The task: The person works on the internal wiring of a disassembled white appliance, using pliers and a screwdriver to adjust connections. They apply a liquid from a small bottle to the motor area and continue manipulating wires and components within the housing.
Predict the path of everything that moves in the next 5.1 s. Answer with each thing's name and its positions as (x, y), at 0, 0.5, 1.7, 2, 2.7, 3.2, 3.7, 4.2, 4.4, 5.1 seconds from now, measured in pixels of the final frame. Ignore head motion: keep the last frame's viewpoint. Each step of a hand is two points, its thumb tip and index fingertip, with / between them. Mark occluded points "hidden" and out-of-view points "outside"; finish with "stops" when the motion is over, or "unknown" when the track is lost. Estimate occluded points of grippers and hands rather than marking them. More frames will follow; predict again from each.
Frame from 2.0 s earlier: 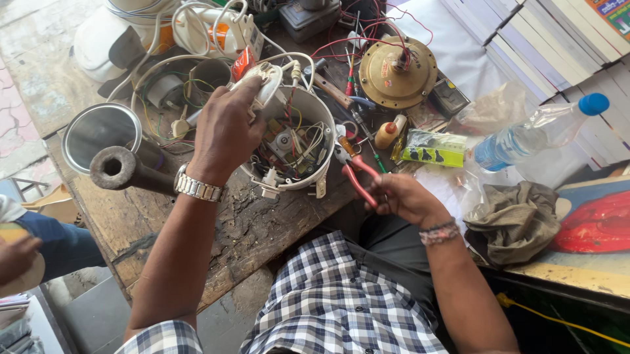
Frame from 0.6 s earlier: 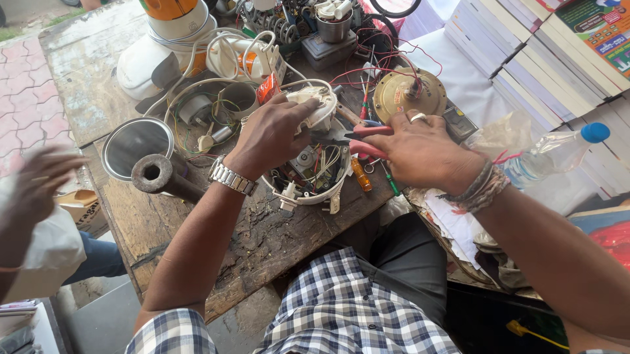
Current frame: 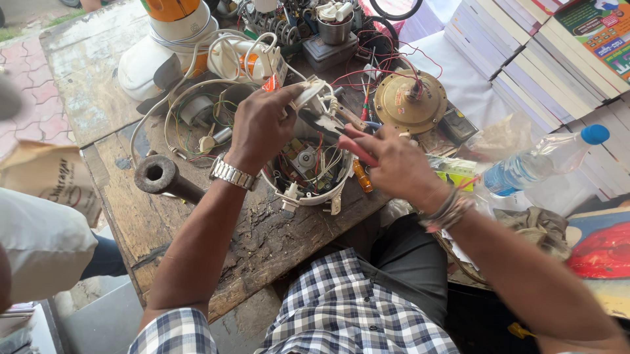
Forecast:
white round vented cover: (305, 96) (308, 99) (309, 99) (309, 97) (322, 93) (251, 81) (172, 99) (127, 155) (168, 160) (176, 157)
red-handled pliers: (345, 138) (363, 158) (349, 141) (354, 140) (338, 159) (410, 208) (357, 196) (359, 207) stops
left hand: (293, 112)/(301, 85) (292, 115)/(306, 92) (290, 116)/(302, 92) (291, 117)/(308, 96) (307, 110)/(323, 89) (252, 104)/(257, 84) (181, 143)/(182, 128) (130, 182)/(134, 178) (179, 193)/(177, 176) (209, 244)/(192, 232)
right hand: (369, 156)/(350, 125) (402, 178)/(374, 155) (373, 172)/(351, 140) (383, 165)/(358, 128) (366, 198)/(346, 159) (400, 227)/(401, 207) (357, 225)/(361, 196) (345, 248)/(341, 226) (339, 250)/(333, 229) (332, 255)/(325, 239)

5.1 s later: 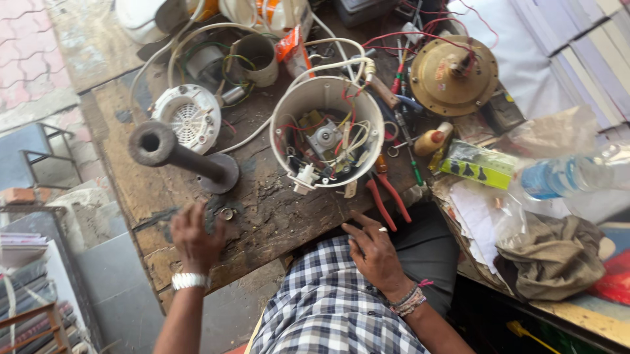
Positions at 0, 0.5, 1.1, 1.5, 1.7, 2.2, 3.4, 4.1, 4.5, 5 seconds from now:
left hand: (220, 213)/(203, 200) (258, 214)/(259, 211) (300, 149)/(277, 118) (292, 116)/(288, 90) (301, 108)/(299, 81) (291, 116)/(295, 91) (302, 120)/(297, 116) (297, 113)/(295, 106) (297, 120)/(293, 111) (298, 121)/(290, 108)
right hand: (349, 242)/(343, 225) (350, 254)/(343, 241) (355, 250)/(347, 238) (363, 192)/(364, 176) (345, 193)/(342, 176) (350, 189)/(348, 178) (330, 117)/(323, 115) (324, 109)/(314, 106) (313, 108)/(305, 105) (311, 110)/(305, 109)

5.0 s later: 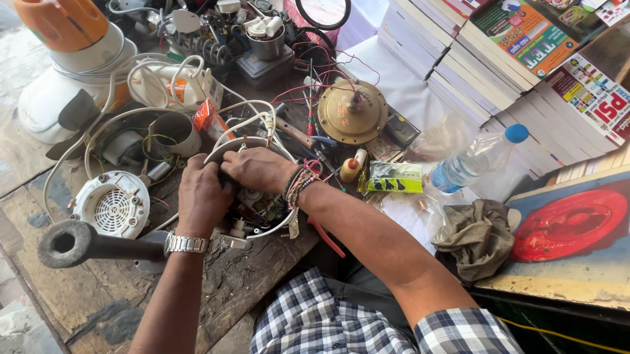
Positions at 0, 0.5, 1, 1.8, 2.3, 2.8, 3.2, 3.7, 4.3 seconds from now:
left hand: (228, 181)/(218, 171) (228, 180)/(219, 174) (226, 179)/(226, 168) (226, 176)/(224, 170) (224, 169)/(223, 166) (226, 165)/(223, 162) (221, 152)/(215, 151) (209, 151)/(207, 151) (209, 152)/(209, 151)
right hand: (239, 168)/(233, 169) (236, 171)/(231, 168) (236, 169)/(230, 169) (239, 164)/(229, 163) (244, 167)/(234, 159) (241, 166)/(237, 160) (247, 164)/(234, 159) (251, 161)/(236, 152) (238, 164)/(231, 159)

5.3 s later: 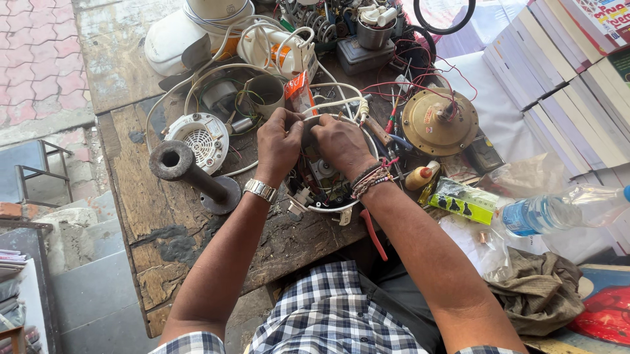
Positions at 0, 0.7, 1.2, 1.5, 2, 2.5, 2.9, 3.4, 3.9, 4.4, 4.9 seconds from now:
small dark wire sleeve: hidden hidden hidden hidden hidden (349, 210) (348, 217) (345, 221) (333, 235) (322, 235) (327, 232)
left hand: (300, 120)/(298, 121) (300, 121)/(298, 120) (300, 121)/(298, 119) (300, 121)/(298, 121) (293, 119)/(292, 115) (349, 214)/(354, 202) (351, 225)/(352, 212) (349, 226)/(348, 213) (320, 219)/(321, 206) (313, 229)/(315, 219) (264, 204)/(275, 217)
right hand: (318, 139)/(318, 135) (316, 135)/(315, 131) (322, 130)/(323, 131) (321, 128)/(322, 128) (350, 156)/(352, 148) (366, 221)/(364, 214) (355, 230)/(350, 225) (350, 230)/(347, 225) (335, 241)/(334, 234) (331, 246)/(329, 237) (336, 243)/(335, 233)

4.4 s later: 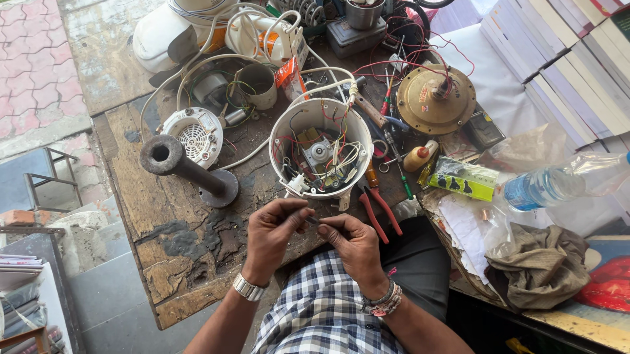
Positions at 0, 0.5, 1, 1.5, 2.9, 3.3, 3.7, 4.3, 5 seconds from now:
small dark wire sleeve: (313, 221) (319, 217) (311, 225) (313, 238) (325, 229) hidden hidden hidden hidden
left hand: (303, 216)/(305, 205) (253, 193)/(265, 205) (285, 223)/(284, 205) (311, 244)/(317, 233) (322, 229)/(321, 238) (284, 198)/(290, 202) (259, 191)/(251, 187) (297, 239)/(298, 182) (276, 198)/(268, 190)
right hand: (322, 231)/(320, 222) (327, 228)/(327, 218) (317, 236)/(318, 227) (314, 242)/(313, 235) (328, 232)/(324, 226) (348, 218)/(344, 210) (348, 219)/(347, 209) (292, 257)/(294, 244) (292, 255)/(289, 244)

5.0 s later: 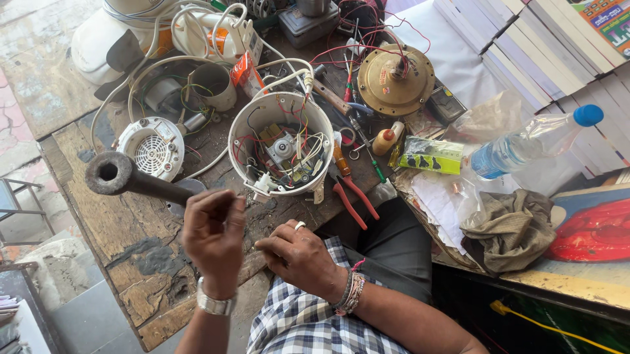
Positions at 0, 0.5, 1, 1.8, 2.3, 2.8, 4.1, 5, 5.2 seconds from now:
white appliance housing with motor and wires: (281, 144) (281, 144) (281, 144) (261, 124) (249, 122) (252, 122) (248, 131) stops
left hand: (238, 202)/(228, 194) (225, 205)/(211, 178) (222, 195)/(208, 182) (262, 177)/(244, 153) (252, 176)/(224, 148) (277, 174)/(241, 158) (257, 181)/(229, 163) stops
right hand: (266, 256)/(261, 245) (263, 251)/(257, 238) (304, 220)/(303, 209) (311, 174)/(308, 172) (309, 166)/(304, 164) (345, 160)/(342, 153) (346, 170)/(352, 160) (333, 176)/(346, 172) (329, 177)/(342, 173)

